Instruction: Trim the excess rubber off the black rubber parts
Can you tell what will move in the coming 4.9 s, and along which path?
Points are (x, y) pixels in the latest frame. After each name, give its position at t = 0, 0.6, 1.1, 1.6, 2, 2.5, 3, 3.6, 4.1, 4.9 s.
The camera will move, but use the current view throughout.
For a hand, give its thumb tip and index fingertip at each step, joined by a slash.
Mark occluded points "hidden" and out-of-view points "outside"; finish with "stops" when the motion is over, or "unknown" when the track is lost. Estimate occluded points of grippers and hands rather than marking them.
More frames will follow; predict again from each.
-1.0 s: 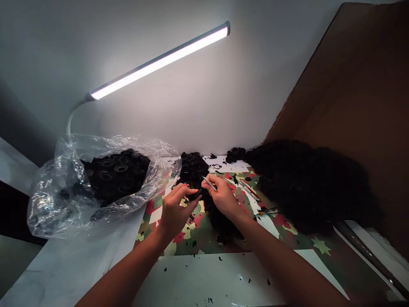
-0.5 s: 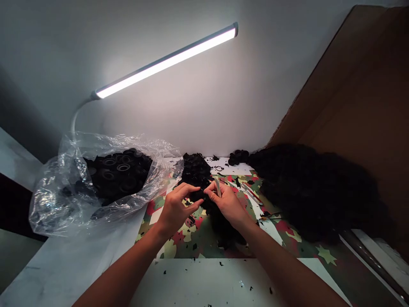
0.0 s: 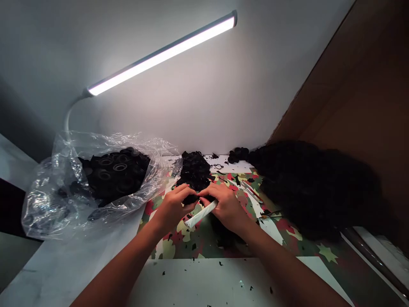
white craft knife: (202, 213) (197, 192) (209, 201) (245, 203) (236, 209) (236, 209) (229, 218) (243, 183) (242, 189) (224, 206)
small black rubber ring part: (197, 197) (197, 193) (196, 189) (196, 189) (196, 190) (196, 192) (198, 191) (187, 186) (188, 186) (198, 196)
ragged black rubber sheet piece: hidden hidden hidden (188, 215) (184, 237) stops
left hand: (194, 200)/(197, 198) (195, 197)/(198, 199) (193, 194)/(192, 184) (196, 194)/(192, 186) (196, 195)/(191, 188) (198, 196)/(191, 190) (199, 197)/(191, 199) (187, 186)/(186, 180) (185, 181)/(191, 182) (203, 201)/(202, 189)
right hand: (202, 197)/(198, 199) (208, 187)/(209, 188) (202, 200)/(202, 201) (214, 186)/(213, 188) (205, 197)/(208, 203) (204, 197)/(204, 203) (206, 194)/(204, 201) (233, 173)/(232, 177) (220, 181)/(223, 190) (203, 200)/(200, 192)

